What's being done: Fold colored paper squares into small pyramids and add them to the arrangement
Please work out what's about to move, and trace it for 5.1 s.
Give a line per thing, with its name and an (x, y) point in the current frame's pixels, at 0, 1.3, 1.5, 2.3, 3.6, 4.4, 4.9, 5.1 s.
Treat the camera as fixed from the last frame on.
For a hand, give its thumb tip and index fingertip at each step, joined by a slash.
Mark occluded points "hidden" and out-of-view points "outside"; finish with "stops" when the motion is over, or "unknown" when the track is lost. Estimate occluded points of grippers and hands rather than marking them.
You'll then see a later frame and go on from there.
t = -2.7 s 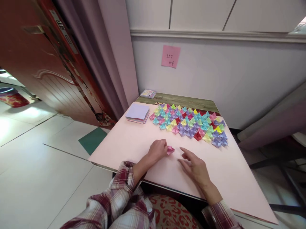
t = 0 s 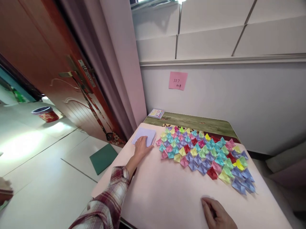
lavender paper square: (145, 135) (143, 135) (143, 135) (182, 184) (187, 201) (185, 205) (184, 191) (184, 203)
left hand: (152, 145)/(149, 138) (143, 133)/(141, 136) (138, 132)/(137, 131) (179, 200)/(182, 203) (178, 195)/(175, 195) (174, 193)/(176, 196) (183, 194)/(183, 188) (186, 202)/(184, 190)
right hand: (204, 204)/(203, 201) (206, 204)/(203, 202) (206, 204)/(203, 202) (206, 208)/(206, 195) (202, 207)/(199, 202) (205, 209)/(197, 208) (196, 209)/(194, 196) (202, 210)/(197, 195)

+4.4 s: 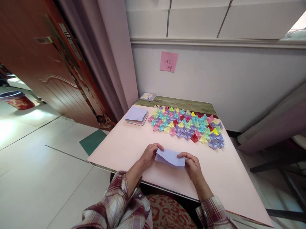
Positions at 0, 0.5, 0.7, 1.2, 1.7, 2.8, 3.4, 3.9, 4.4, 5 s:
lavender paper square: (170, 158) (170, 149) (169, 156) (172, 157) (177, 149) (170, 145) (172, 147) (176, 151) (174, 157) (171, 161)
left hand: (162, 148)/(163, 150) (168, 147)/(169, 146) (171, 152)/(170, 148) (174, 153)/(172, 154) (161, 141)/(172, 145) (172, 150)/(173, 151) (173, 153)/(173, 152) (174, 152)/(172, 154) (173, 155)/(172, 157) (173, 158)/(174, 157)
right hand: (185, 156)/(179, 157) (179, 157)/(177, 151) (183, 156)/(180, 149) (181, 155)/(181, 157) unknown

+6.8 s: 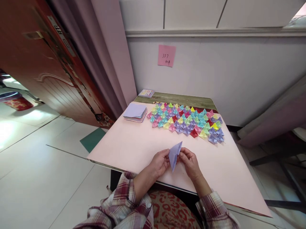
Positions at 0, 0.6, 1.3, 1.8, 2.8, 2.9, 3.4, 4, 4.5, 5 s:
lavender paper square: (175, 155) (175, 156) (175, 156) (175, 156) (169, 164) (169, 164) (171, 165) (165, 165) (168, 149) (169, 148)
left hand: (171, 150)/(173, 152) (171, 151)/(174, 152) (172, 151)/(173, 153) (172, 152)/(173, 153) (170, 149)/(171, 155) (170, 150)/(172, 156) (169, 162)/(175, 159) (166, 158)/(169, 152) (165, 146)/(167, 138) (160, 151)/(169, 145)
right hand: (179, 154)/(177, 154) (177, 156)/(177, 154) (178, 155)/(176, 155) (178, 155)/(177, 155) (176, 160)/(170, 153) (178, 161)/(170, 154) (177, 163)/(171, 156) (175, 171)/(166, 160) (173, 146)/(175, 145) (176, 152)/(174, 145)

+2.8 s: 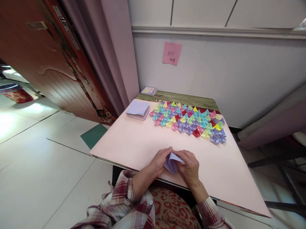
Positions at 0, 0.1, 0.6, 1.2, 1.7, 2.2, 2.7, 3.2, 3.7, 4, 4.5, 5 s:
lavender paper square: (172, 162) (172, 162) (174, 163) (168, 162) (171, 147) (171, 146) (172, 142) (172, 144) (171, 145) stops
left hand: (174, 147)/(175, 153) (174, 148)/(175, 154) (173, 160)/(178, 157) (170, 156)/(172, 150) (168, 144)/(170, 136) (162, 149)/(171, 143) (167, 147)/(172, 143) (168, 148)/(171, 145) (167, 143)/(169, 144) (167, 144)/(167, 145) (167, 143)/(167, 145) (171, 145)/(167, 145)
right hand: (179, 158)/(173, 151) (181, 159)/(174, 152) (180, 161)/(174, 154) (178, 169)/(170, 157) (176, 144)/(178, 143) (179, 150)/(177, 144) (177, 144)/(176, 145) (176, 148)/(175, 146) (175, 151)/(175, 144) (178, 149)/(176, 146) (176, 148)/(176, 147) (176, 143)/(176, 147)

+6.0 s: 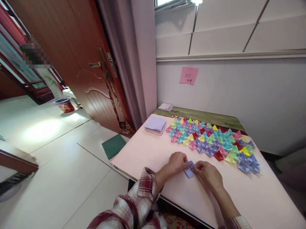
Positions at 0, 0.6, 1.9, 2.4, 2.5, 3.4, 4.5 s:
lavender paper square: (190, 169) (190, 168) (189, 167) (185, 167) (186, 168) (197, 146) (208, 149)
left hand: (188, 165)/(187, 163) (185, 171)/(187, 172) (183, 176)/(190, 173) (181, 171)/(181, 171) (184, 174)/(183, 172) (198, 142)/(198, 149) (211, 147)/(206, 147)
right hand: (194, 166)/(197, 170) (197, 175)/(195, 175) (193, 165)/(189, 161) (194, 167)/(191, 166) (195, 169)/(191, 167) (200, 145)/(199, 145) (209, 146)/(206, 150)

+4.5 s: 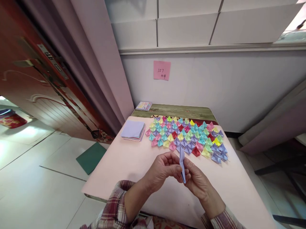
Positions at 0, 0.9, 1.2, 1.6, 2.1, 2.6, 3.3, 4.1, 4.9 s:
lavender paper square: (182, 165) (181, 172) (178, 170) (173, 170) (171, 163) (173, 163) (174, 166) (170, 171) (171, 170)
left hand: (183, 168)/(180, 165) (182, 177)/(185, 173) (181, 172)/(183, 172) (177, 168)/(178, 168) (168, 168)/(174, 160) (169, 166)/(174, 157) (174, 166)/(177, 156) (173, 171)/(177, 160) (173, 172)/(173, 158)
right hand: (184, 160)/(182, 162) (183, 167)/(181, 169) (181, 166)/(182, 169) (176, 165)/(178, 162) (172, 170)/(173, 164) (176, 166)/(173, 162) (181, 167)/(178, 161) (177, 180)/(173, 171) (179, 177)/(179, 167)

